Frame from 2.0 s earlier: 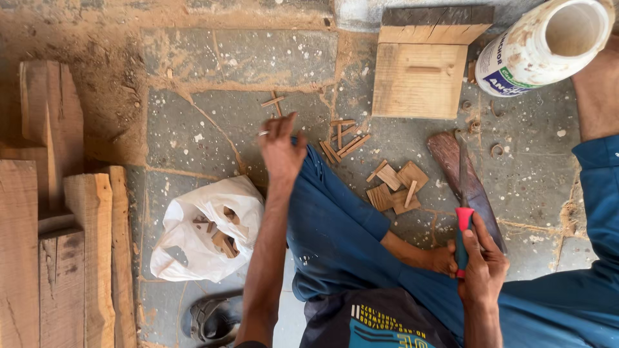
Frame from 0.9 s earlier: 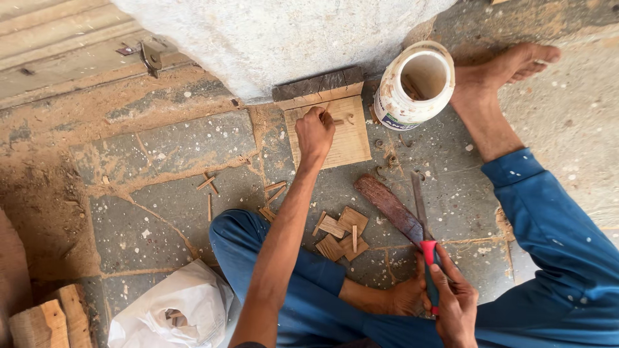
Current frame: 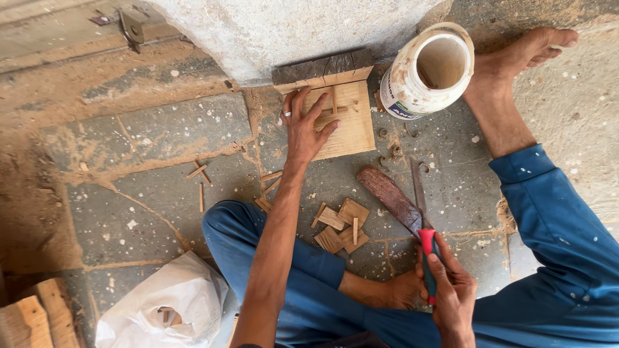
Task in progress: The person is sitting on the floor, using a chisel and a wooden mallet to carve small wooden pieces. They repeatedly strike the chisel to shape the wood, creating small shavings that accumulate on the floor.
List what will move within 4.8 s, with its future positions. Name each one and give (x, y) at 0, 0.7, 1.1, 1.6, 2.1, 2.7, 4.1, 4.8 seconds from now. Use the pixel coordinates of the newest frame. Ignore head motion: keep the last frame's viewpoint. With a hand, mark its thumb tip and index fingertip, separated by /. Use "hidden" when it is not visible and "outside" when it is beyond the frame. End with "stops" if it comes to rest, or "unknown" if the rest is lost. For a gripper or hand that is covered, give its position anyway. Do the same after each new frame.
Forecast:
chisel with red and dark green handle: (426, 232) (393, 203) (366, 175) (361, 167) (352, 145) (401, 197) (380, 185) (358, 167)
left hand: (339, 125)/(326, 94) (346, 120)/(315, 90) (349, 120)/(313, 89) (349, 120)/(314, 91) (345, 121)/(313, 92) (344, 118)/(333, 100) (342, 119)/(310, 92) (346, 119)/(306, 91)
right hand: (432, 259)/(435, 237) (394, 229)/(404, 208) (366, 197)/(374, 181) (361, 186)/(366, 170) (349, 165)/(353, 145) (402, 221)/(413, 204) (382, 209)/(391, 190) (357, 185)/(360, 167)

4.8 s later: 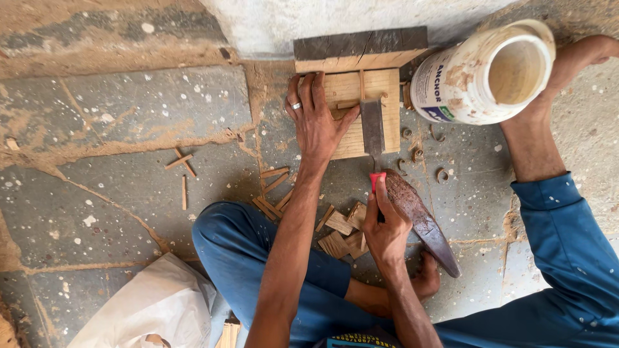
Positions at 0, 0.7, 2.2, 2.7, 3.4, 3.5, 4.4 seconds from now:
chisel with red and dark green handle: (377, 174) (408, 159) (379, 177) (372, 147) (419, 211) (415, 216) (377, 175)
left hand: (361, 111)/(319, 75) (361, 110)/(323, 72) (358, 110)/(323, 80) (356, 111)/(320, 79) (364, 107)/(358, 96) (360, 107)/(355, 99) (358, 108)/(315, 77)
right hand: (375, 194)/(381, 175) (407, 190)/(418, 168) (377, 201)/(384, 184) (370, 171)/(376, 153) (420, 237)/(427, 218) (416, 242)/(423, 223) (375, 199)/(386, 180)

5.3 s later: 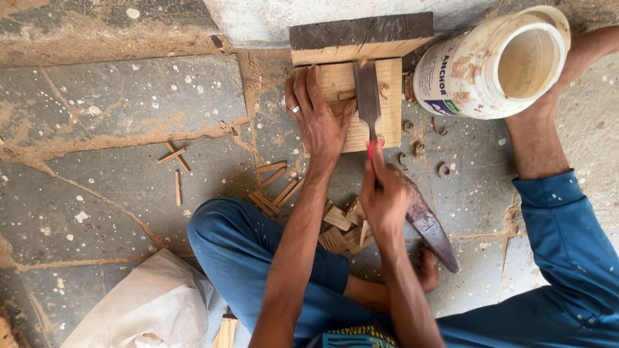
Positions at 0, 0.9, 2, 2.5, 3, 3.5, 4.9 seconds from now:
chisel with red and dark green handle: (373, 141) (457, 246) (396, 232) (452, 255) (453, 238) (442, 244) (441, 235)
small thin wooden stick: hidden (355, 70) (172, 156) stops
small thin wooden stick: (271, 166) (271, 166) (271, 166) (289, 171) (310, 176) (262, 164) (262, 164)
small thin wooden stick: (273, 177) (273, 177) (273, 177) hidden hidden hidden (301, 155)
left hand: (358, 102)/(311, 70) (354, 70)/(350, 65) (249, 159)/(249, 148) (285, 170)/(283, 160) (303, 179)/(303, 160) (261, 149)/(256, 138) (303, 167)/(294, 146)
right hand: (370, 168)/(375, 149) (458, 274)/(464, 252) (408, 258)/(406, 228) (456, 281)/(459, 255) (458, 266)/(460, 239) (447, 270)/(449, 245) (447, 260)/(449, 236)

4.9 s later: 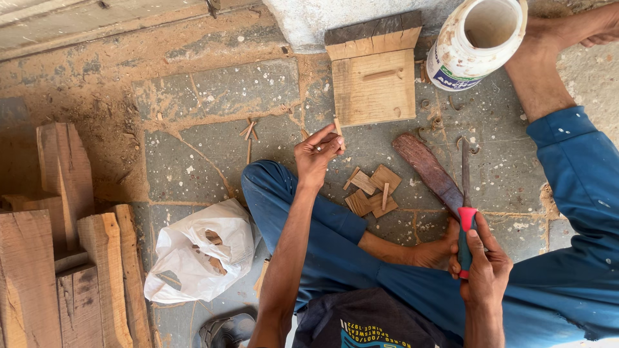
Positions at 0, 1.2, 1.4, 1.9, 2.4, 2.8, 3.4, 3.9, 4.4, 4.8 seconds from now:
chisel with red and dark green handle: (467, 210) (457, 209) (461, 210) (473, 217) (474, 212) (474, 212) (476, 214) (472, 216) (456, 208) (447, 206)
small thin wooden stick: (339, 132) (320, 136) stops
small thin wooden stick: hidden (355, 157) (361, 165) (364, 155) (368, 142) (374, 133) (378, 72) (379, 75) (380, 77) (383, 69)
left hand: (339, 141)/(333, 125) (335, 153)/(336, 147) (329, 151)/(328, 146) (365, 159)/(368, 150) (369, 155)/(365, 139) (367, 141)/(369, 123) (374, 84)/(373, 86) (379, 79)/(370, 86) (372, 93)/(373, 81) (391, 102)/(371, 67)
right hand: (472, 233)/(478, 214) (464, 231)/(467, 210) (466, 234)/(471, 214) (479, 241)/(483, 221) (478, 236)/(483, 217) (478, 236)/(483, 217) (480, 235)/(485, 218) (477, 239)/(482, 222) (462, 230)/(465, 212) (453, 227)/(457, 212)

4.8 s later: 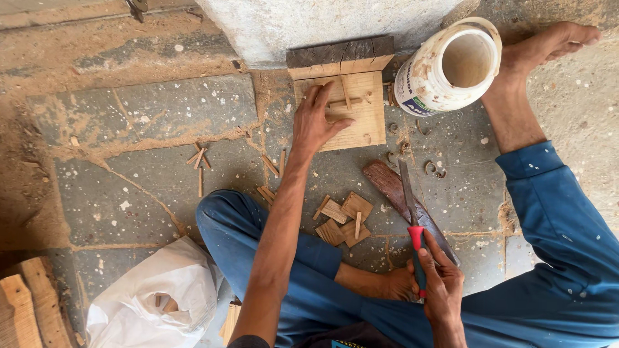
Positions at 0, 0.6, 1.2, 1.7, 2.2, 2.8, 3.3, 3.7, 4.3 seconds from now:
chisel with red and dark green handle: (415, 228) (392, 190) (374, 177) (369, 173) (366, 145) (415, 185) (420, 214) (414, 211) (371, 171)
left hand: (354, 119)/(331, 81) (360, 114)/(334, 88) (357, 116)/(335, 92) (355, 116)/(335, 89) (354, 116)/(334, 87) (355, 113)/(340, 83) (349, 112)/(336, 93) (351, 113)/(342, 100) (352, 114)/(330, 92)
right hand: (422, 252)/(424, 233) (394, 216)/(404, 197) (374, 199)/(383, 184) (367, 195)/(373, 177) (362, 169)/(370, 153) (417, 208)/(425, 190) (421, 237)/(428, 219) (415, 234)/(422, 216) (371, 196)/(380, 177)

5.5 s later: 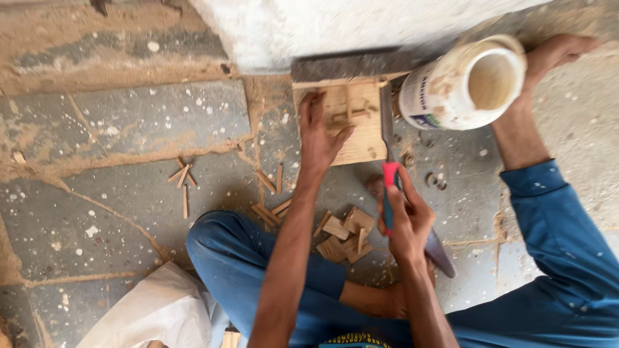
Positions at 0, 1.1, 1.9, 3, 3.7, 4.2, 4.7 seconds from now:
chisel with red and dark green handle: (390, 162) (423, 221) (406, 220) (405, 208) (363, 179) (361, 177) (366, 181)
small thin wooden stick: (348, 102) (329, 94) (339, 100) (347, 99) stops
left hand: (349, 127)/(324, 96) (327, 94)/(318, 106) (337, 122)/(332, 115) (345, 124)/(305, 96) (347, 125)/(295, 99) (349, 124)/(294, 101) (350, 126)/(293, 104)
right hand: (393, 191)/(401, 171) (426, 246)/(429, 226) (410, 247)/(414, 226) (402, 232)/(413, 213) (361, 200)/(369, 183) (359, 198)/(366, 178) (365, 203)/(370, 185)

